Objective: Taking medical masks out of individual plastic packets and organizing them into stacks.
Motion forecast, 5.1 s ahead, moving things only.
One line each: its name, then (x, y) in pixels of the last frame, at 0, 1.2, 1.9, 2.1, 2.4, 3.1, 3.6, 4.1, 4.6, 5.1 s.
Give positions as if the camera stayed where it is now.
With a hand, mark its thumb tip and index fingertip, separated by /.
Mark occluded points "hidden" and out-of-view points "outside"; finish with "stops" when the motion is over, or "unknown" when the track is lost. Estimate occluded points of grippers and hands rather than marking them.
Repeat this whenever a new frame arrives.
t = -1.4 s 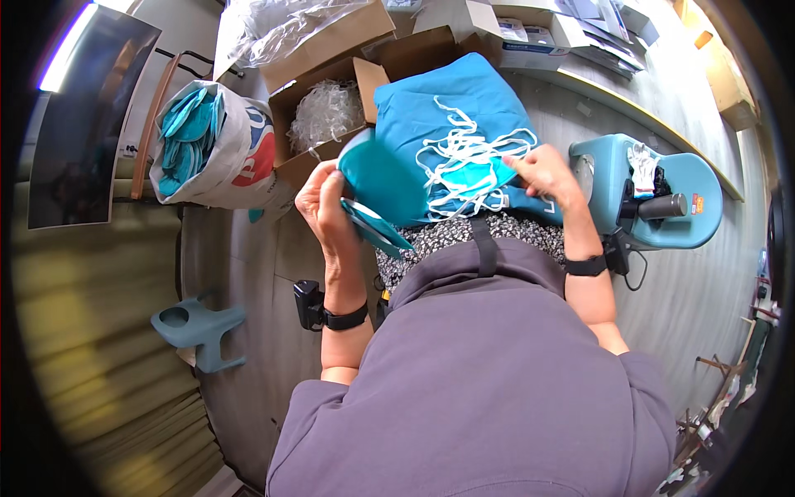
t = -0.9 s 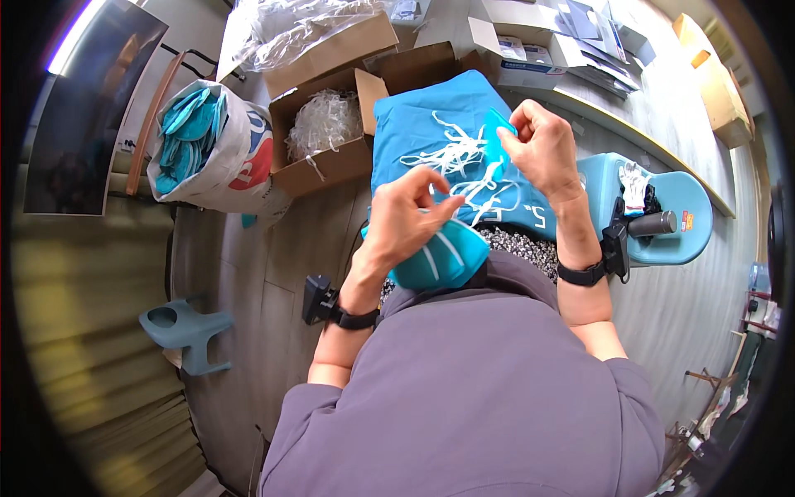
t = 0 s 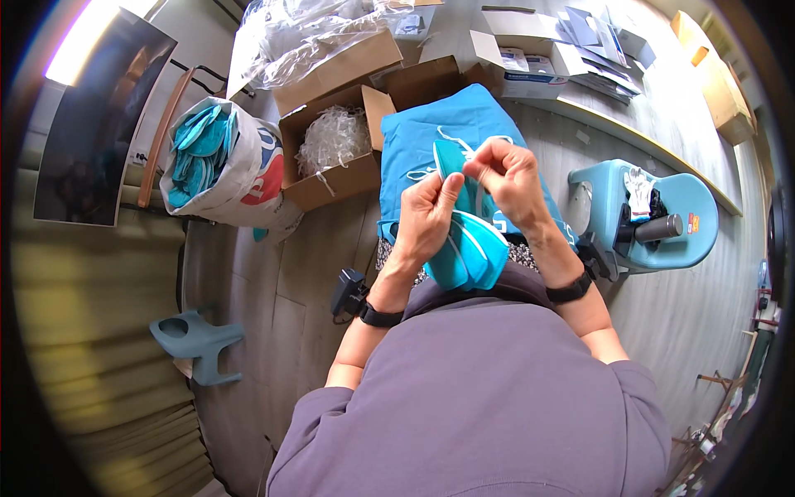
stack of teal masks: (470, 253) (448, 269) (394, 260) (426, 270) (446, 257) (438, 274) (435, 245) (386, 265) (434, 221) (455, 137)
single teal folded mask: (452, 171) (418, 182) (453, 170) (457, 149) (445, 165) (440, 188) (402, 153) (346, 168) (444, 144) (450, 124)
left hand: (459, 175)/(458, 195) (446, 195)/(445, 192) (416, 184)/(444, 197) (434, 197)/(425, 196) (439, 185)/(432, 190) (429, 210)/(432, 203) (413, 179)/(409, 176) (342, 196)/(340, 196) (396, 151)/(413, 155) (421, 124)/(440, 133)
right hand: (469, 164)/(474, 170) (481, 149)/(474, 152) (457, 159)/(447, 141) (476, 138)/(473, 139) (461, 152)/(467, 139) (499, 135)/(493, 137) (418, 195)/(424, 193) (515, 123)/(509, 124) (469, 152)/(463, 143) (467, 136)/(470, 119)

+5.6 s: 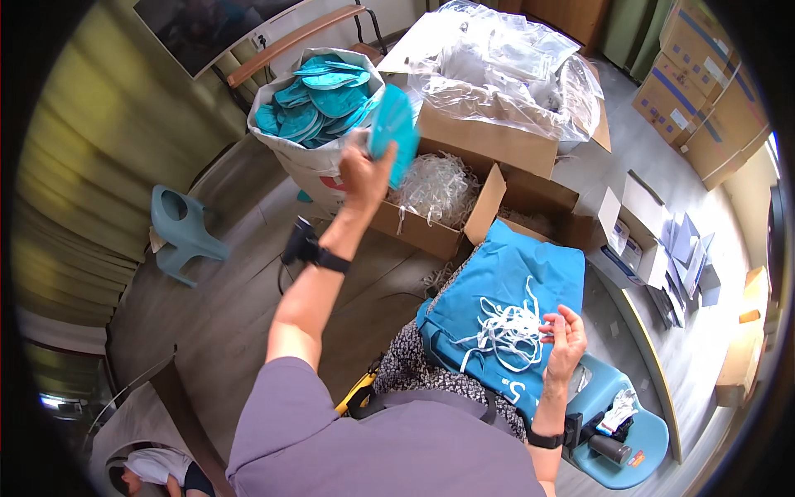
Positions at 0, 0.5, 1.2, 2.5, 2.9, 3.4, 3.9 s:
stack of teal masks: (394, 133) (342, 101) (335, 115) hidden hidden hidden hidden
bundle of white ear straps: (509, 331) (509, 331) (509, 331) (501, 318) (432, 142) hidden hidden
left hand: (392, 146)/(379, 139) (364, 106)/(339, 74) (337, 117)/(347, 96) (491, 300)/(497, 304) (429, 123)/(424, 129) (505, 237)/(511, 230) (572, 271)/(572, 266)
right hand: (560, 316)/(560, 308) (551, 319)/(549, 315) (540, 315)/(538, 312) (567, 339)/(566, 333) (560, 345)/(558, 342) (560, 339)/(559, 335) (618, 277)/(616, 277)

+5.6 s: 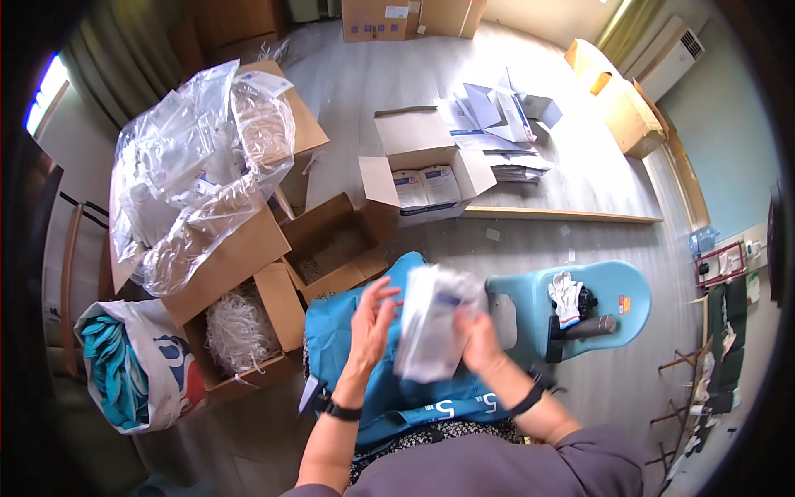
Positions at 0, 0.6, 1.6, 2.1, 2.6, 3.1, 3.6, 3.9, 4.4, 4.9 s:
stack of white plastic mask packets: (437, 323) (391, 377) (409, 423) (404, 425) (395, 422) (393, 404) (396, 409) stops
left hand: (398, 303)/(388, 280) (379, 379)/(359, 348) (400, 415)/(396, 409) (414, 419)/(405, 421) (441, 467)/(443, 470) (376, 408)/(367, 419) (370, 399)/(364, 386) (364, 388)/(346, 369) (365, 385)/(360, 377) (376, 384)/(367, 384)
right hand: (461, 308)/(455, 299) (421, 404)/(428, 380) (437, 419)/(437, 409) (418, 413)/(418, 410) (401, 381)/(406, 382) (388, 354)/(395, 349) (357, 359)/(358, 345) (364, 365)/(367, 352) (371, 358)/(369, 349) (376, 366)/(380, 360)

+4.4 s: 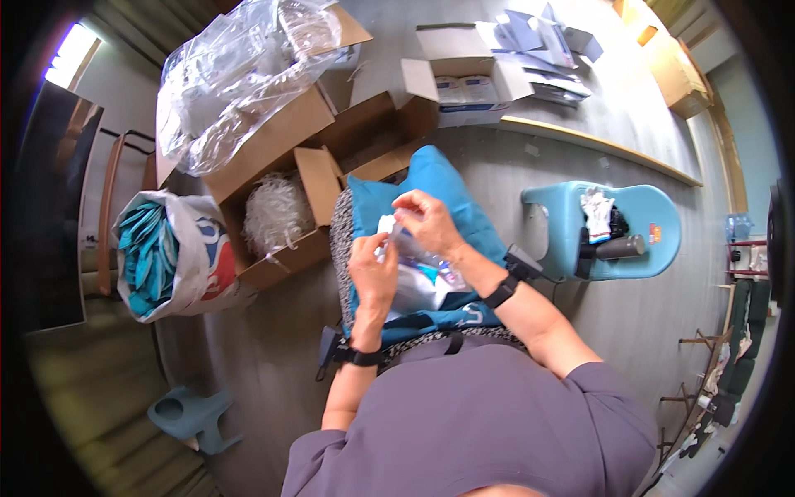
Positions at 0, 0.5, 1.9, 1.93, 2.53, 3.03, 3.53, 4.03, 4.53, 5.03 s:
stack of white plastic mask packets: (416, 270) (421, 264) (442, 289) (441, 285) (427, 274) (427, 299) (426, 316) (426, 302) (424, 293) (432, 306)
left hand: (390, 243)/(386, 233) (400, 241)/(392, 239) (420, 290)/(412, 293) (409, 271)/(401, 275) (409, 242)/(400, 241) (420, 254)/(411, 251) (440, 294)/(435, 292) (413, 275)/(403, 281) (393, 256)/(383, 254) (426, 252)/(413, 248)
right hand: (399, 214)/(398, 206) (402, 220)/(407, 215) (426, 229)/(439, 225) (424, 232)/(437, 227) (455, 214)/(449, 215) (430, 246)/(433, 245) (430, 224)/(440, 233) (435, 218)/(444, 212) (391, 227)/(392, 212) (421, 235)/(425, 235)

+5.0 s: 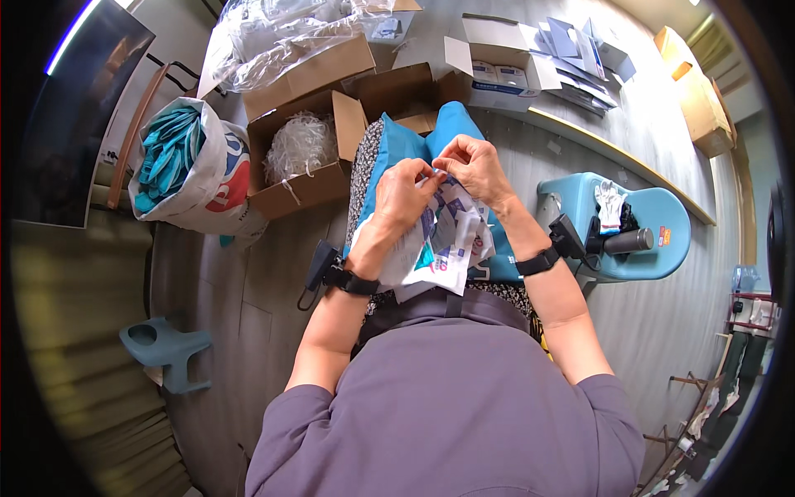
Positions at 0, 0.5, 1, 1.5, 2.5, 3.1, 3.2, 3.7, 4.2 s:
stack of white plastic mask packets: (437, 236) (433, 249) (446, 257) (426, 225) (429, 208) (426, 201) (432, 194) (447, 193) (456, 197)
left hand: (441, 178)/(428, 174) (448, 187)/(433, 196) (437, 189)/(424, 195) (427, 145)/(415, 171) (399, 197)/(400, 178) (389, 171)/(390, 172) (406, 176)/(388, 167) (418, 167)/(408, 157) (423, 163)/(424, 168)
right hand: (438, 159)/(442, 161) (442, 154)/(446, 162) (471, 159)/(478, 157) (427, 226)/(439, 165) (460, 230)/(449, 211) (452, 216)/(458, 158) (449, 221)/(461, 160) (453, 221)/(489, 160) (474, 204)/(478, 179)

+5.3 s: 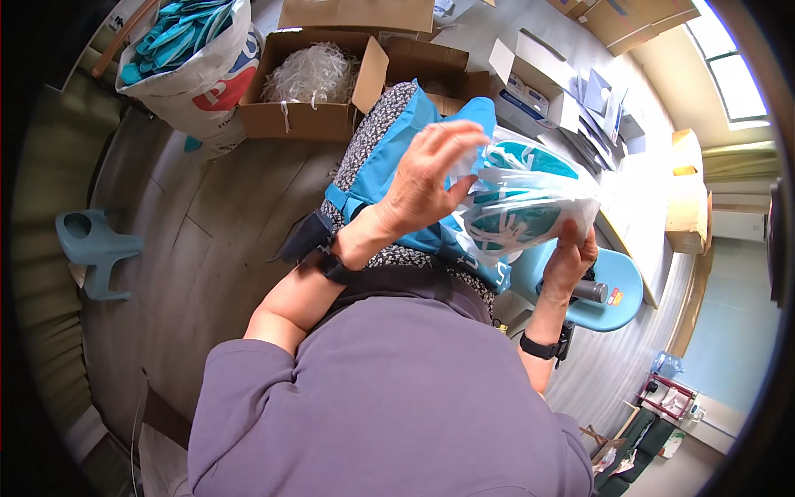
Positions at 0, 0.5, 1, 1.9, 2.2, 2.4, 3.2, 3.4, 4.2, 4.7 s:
stack of white plastic mask packets: (528, 199) (524, 205) (555, 218) (551, 244) (546, 246) (542, 242) (534, 233) (525, 224) (514, 214) (507, 213)
teal mask with white straps: (522, 162) (526, 175) (475, 144) (465, 156) stops
left hand: (474, 176)/(486, 142) (482, 181)/(480, 178) (446, 143)/(446, 146) (504, 267)/(501, 255) (501, 235)/(500, 223) (500, 205)/(497, 187) (495, 227)/(499, 204) (475, 193)/(493, 185) (479, 210)/(488, 199) (473, 207)/(484, 193)
right hand: (570, 224)/(571, 211) (565, 229)/(565, 219) (592, 240)/(592, 229) (556, 248)/(548, 231) (558, 249)/(549, 229) (552, 247)/(547, 229) (555, 238)/(556, 228) (557, 234)/(559, 221) (549, 226)/(550, 217) (551, 222)/(547, 218)

